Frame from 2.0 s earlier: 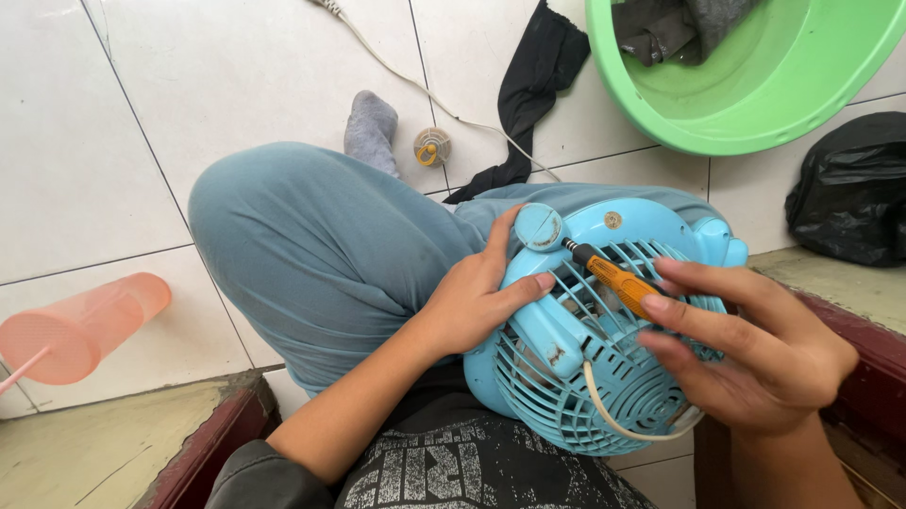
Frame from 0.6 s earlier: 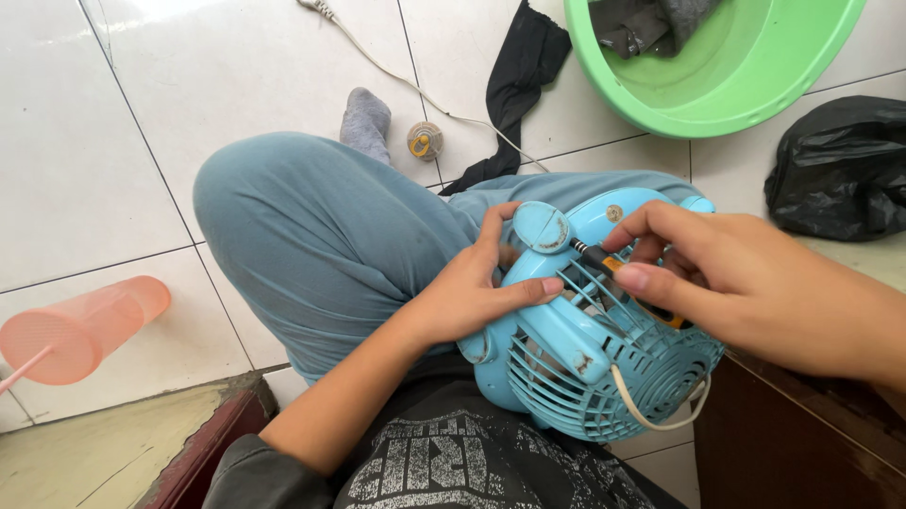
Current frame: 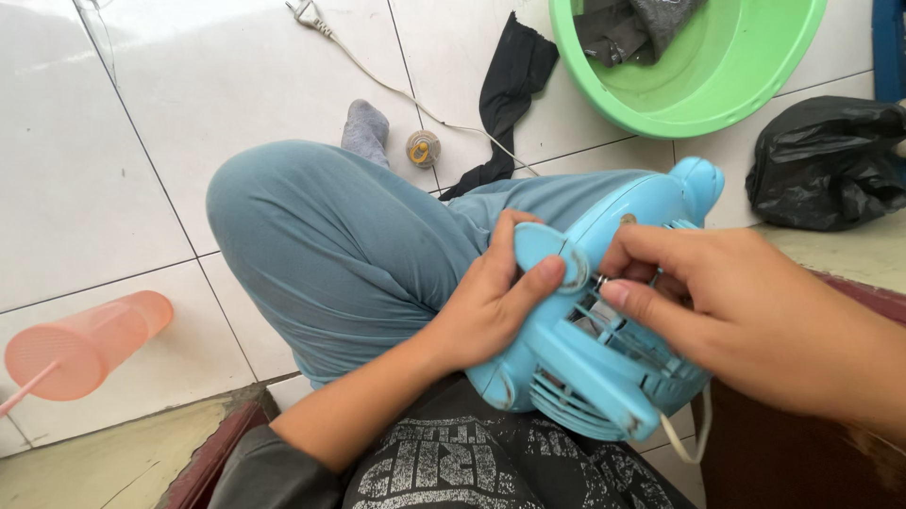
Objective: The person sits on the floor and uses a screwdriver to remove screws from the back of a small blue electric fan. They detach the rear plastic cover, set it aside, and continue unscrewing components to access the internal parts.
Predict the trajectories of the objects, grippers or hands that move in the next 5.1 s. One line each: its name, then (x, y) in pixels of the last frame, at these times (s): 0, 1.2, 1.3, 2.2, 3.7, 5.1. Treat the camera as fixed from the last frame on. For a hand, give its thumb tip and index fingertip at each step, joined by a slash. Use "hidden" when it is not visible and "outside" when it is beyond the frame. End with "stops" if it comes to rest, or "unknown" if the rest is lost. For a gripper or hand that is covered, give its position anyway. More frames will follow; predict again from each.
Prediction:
small blue electric fan: (587, 304) (549, 250) (546, 248) (535, 245) (517, 235) (504, 249)
orange and black screwdriver: (630, 294) (613, 334) (612, 338) (606, 321) (607, 346) (627, 264)
left hand: (556, 263)/(542, 232) (511, 320)/(471, 266) (509, 320)/(473, 259) (492, 325)/(456, 231) (514, 364)/(499, 263) (392, 219)/(449, 229)
right hand: (597, 297)/(612, 294) (573, 344)/(567, 309) (586, 341)/(575, 308) (606, 327)/(605, 294) (539, 361)/(552, 274) (590, 243)/(601, 213)

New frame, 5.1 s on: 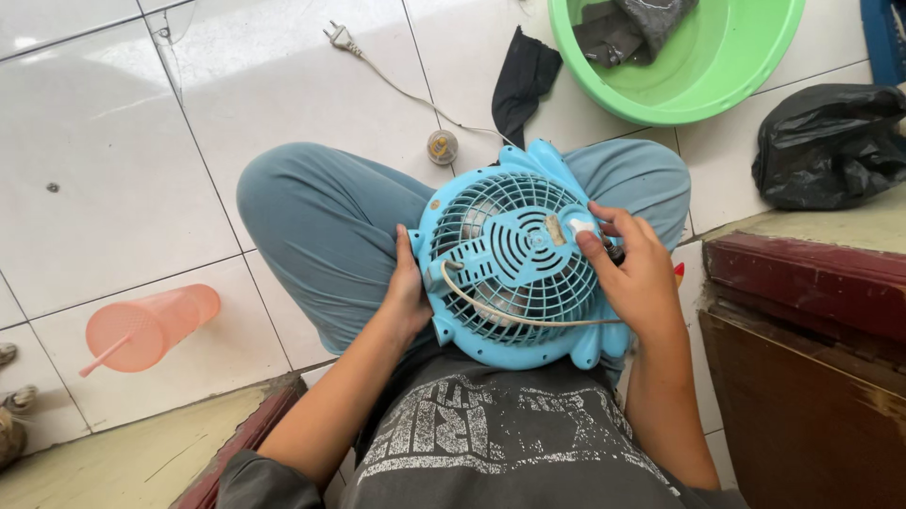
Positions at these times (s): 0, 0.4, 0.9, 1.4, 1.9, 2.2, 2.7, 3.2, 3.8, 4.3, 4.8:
small blue electric fan: (517, 257) (519, 258) (530, 266) (482, 263) (482, 263) (482, 263) (482, 263) (469, 261) (468, 269) (474, 267) (477, 263)
orange and black screwdriver: (614, 250) (617, 242) (628, 236) (745, 259) (724, 248) (712, 242) (712, 242) hidden hidden hidden hidden
left hand: (401, 230)/(457, 237) (394, 258)/(382, 285) (578, 252)/(573, 254) (682, 260)/(690, 236) (683, 241)/(692, 235) (690, 246)/(699, 233) (676, 257)/(694, 242) (560, 153)/(549, 126) (513, 178)/(502, 144) (520, 175)/(510, 140) (518, 163)/(508, 136)
right hand: (580, 235)/(593, 207) (580, 233)/(593, 208) (621, 235)/(611, 204) (732, 256)/(750, 237) (652, 237)/(659, 238) (669, 258)/(679, 258) (650, 298)/(658, 301) (608, 251)/(609, 240) (585, 242)/(588, 233) (584, 241)/(591, 227) (602, 238)/(603, 218)

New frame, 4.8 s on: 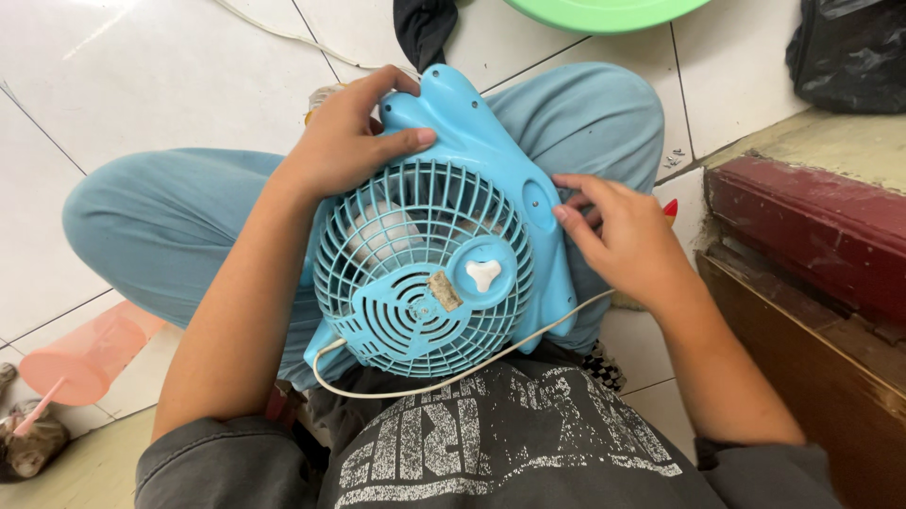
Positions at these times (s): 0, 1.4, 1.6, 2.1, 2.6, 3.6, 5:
small blue electric fan: (436, 238) (472, 245) (473, 257) (478, 251) (482, 252) (487, 247) (489, 245)
orange and black screwdriver: hidden (705, 161) (720, 196) (595, 209) (580, 201) (556, 195) (538, 201)
left hand: (430, 142)/(413, 98) (493, 181)/(466, 103) (514, 181)/(476, 123) (518, 169)/(530, 141) (516, 163)/(524, 142) (517, 159)/(522, 138) (513, 156)/(516, 138)
right hand: (561, 212)/(561, 181) (701, 174)/(714, 159) (722, 215)/(755, 192) (596, 219)/(635, 199) (583, 207)/(616, 189) (566, 218)/(598, 196) (549, 228)/(569, 214)

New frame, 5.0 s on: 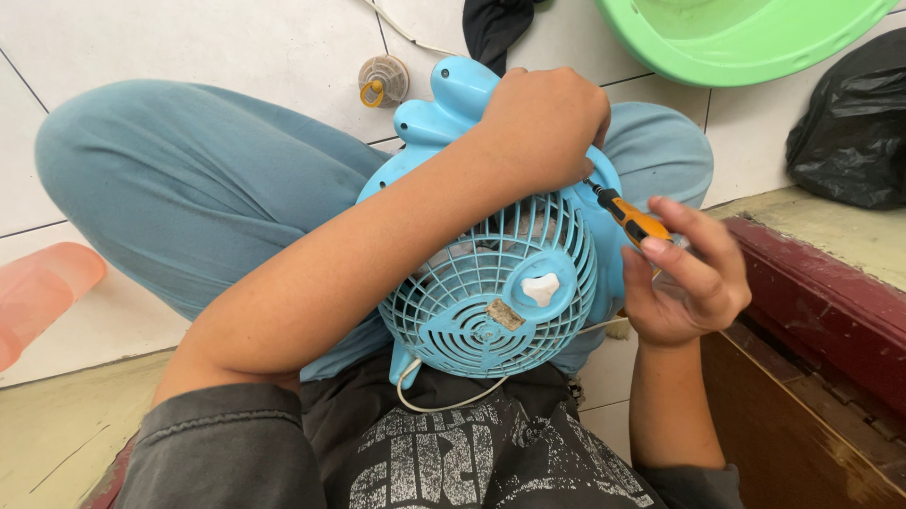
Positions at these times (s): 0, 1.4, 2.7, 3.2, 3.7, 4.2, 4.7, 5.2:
small blue electric fan: (495, 243) (491, 243) (517, 242) (524, 241) (526, 235) (507, 232) (503, 234) (541, 236)
orange and black screwdriver: (634, 219) (652, 200) hidden hidden (624, 161) (682, 187) (671, 196) (660, 204)
left hand: (576, 166)/(586, 149) (574, 167)/(585, 151) (585, 193)/(581, 182) (597, 189)/(605, 157) (583, 185)/(587, 160) (579, 171)/(579, 151) (567, 156)/(575, 149) (591, 158)/(599, 147)
right hand: (626, 246)/(657, 239) (660, 207)/(706, 204) (595, 188)/(564, 211) (599, 163)/(553, 179) (603, 157)/(590, 149) (629, 180)/(636, 172) (597, 190)/(595, 187) (612, 189)/(619, 177)

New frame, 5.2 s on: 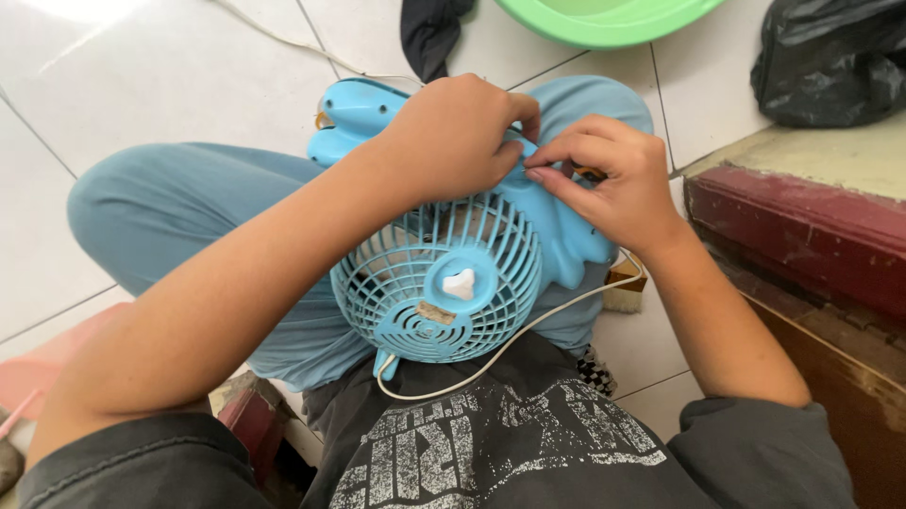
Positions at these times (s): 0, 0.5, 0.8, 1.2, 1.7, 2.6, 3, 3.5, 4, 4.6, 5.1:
small blue electric fan: (453, 233) (493, 222) (499, 213) (499, 213) (499, 213) (503, 220) (507, 226) (499, 236) (501, 232) (465, 229) (475, 207)
orange and black screwdriver: (586, 173) (614, 181) (673, 202) (687, 208) (669, 211) (612, 268) (611, 261) (589, 254) hidden hidden hidden
left hand: (510, 149)/(520, 137) (546, 138)/(542, 130) (616, 185)/(628, 167) (647, 179)/(665, 173) (641, 179)/(658, 182) (582, 261)/(600, 234) (593, 255)/(613, 233) (594, 271)/(616, 258) (577, 276)/(616, 256) (575, 290)/(617, 252) (582, 266)/(602, 210)
right hand: (538, 172)/(537, 159) (572, 180)/(573, 168) (636, 189)/(638, 180) (671, 186)/(676, 184) (662, 185)/(670, 178) (602, 231)/(566, 232) (597, 235)/(560, 223) (581, 245)/(528, 212) (601, 244)/(509, 231) (514, 241)/(498, 226) (548, 200)/(514, 179)

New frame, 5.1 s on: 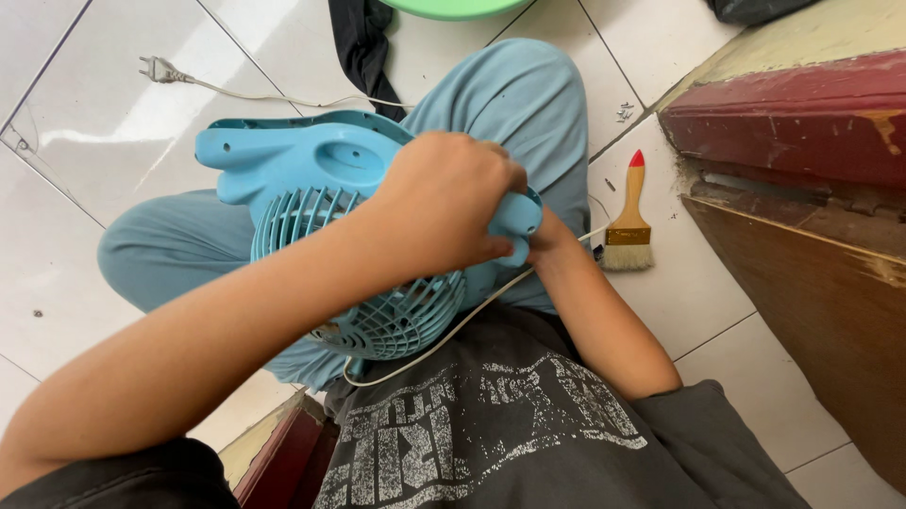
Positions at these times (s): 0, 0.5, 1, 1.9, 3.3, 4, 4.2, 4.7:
small blue electric fan: (368, 233) (371, 221) (368, 225) (366, 228) (360, 230) (359, 233) (356, 233) (351, 218)
orange and black screwdriver: hidden hidden (603, 209) (607, 217) (601, 203) (575, 216) (567, 220) (502, 223)
left hand: (504, 257)/(510, 195) (510, 222)/(512, 177) (518, 212)/(517, 166) (517, 197)/(517, 158) (516, 199)/(514, 159) (509, 213)/(511, 177) (506, 219)/(510, 181) (481, 186)/(465, 121)
right hand: (485, 191)/(453, 179) (480, 174)/(458, 153) (563, 190)/(567, 176) (616, 230)/(655, 215) (611, 214)/(647, 197) (540, 212)/(538, 185) (529, 222)/(527, 194) (475, 259)/(471, 182)

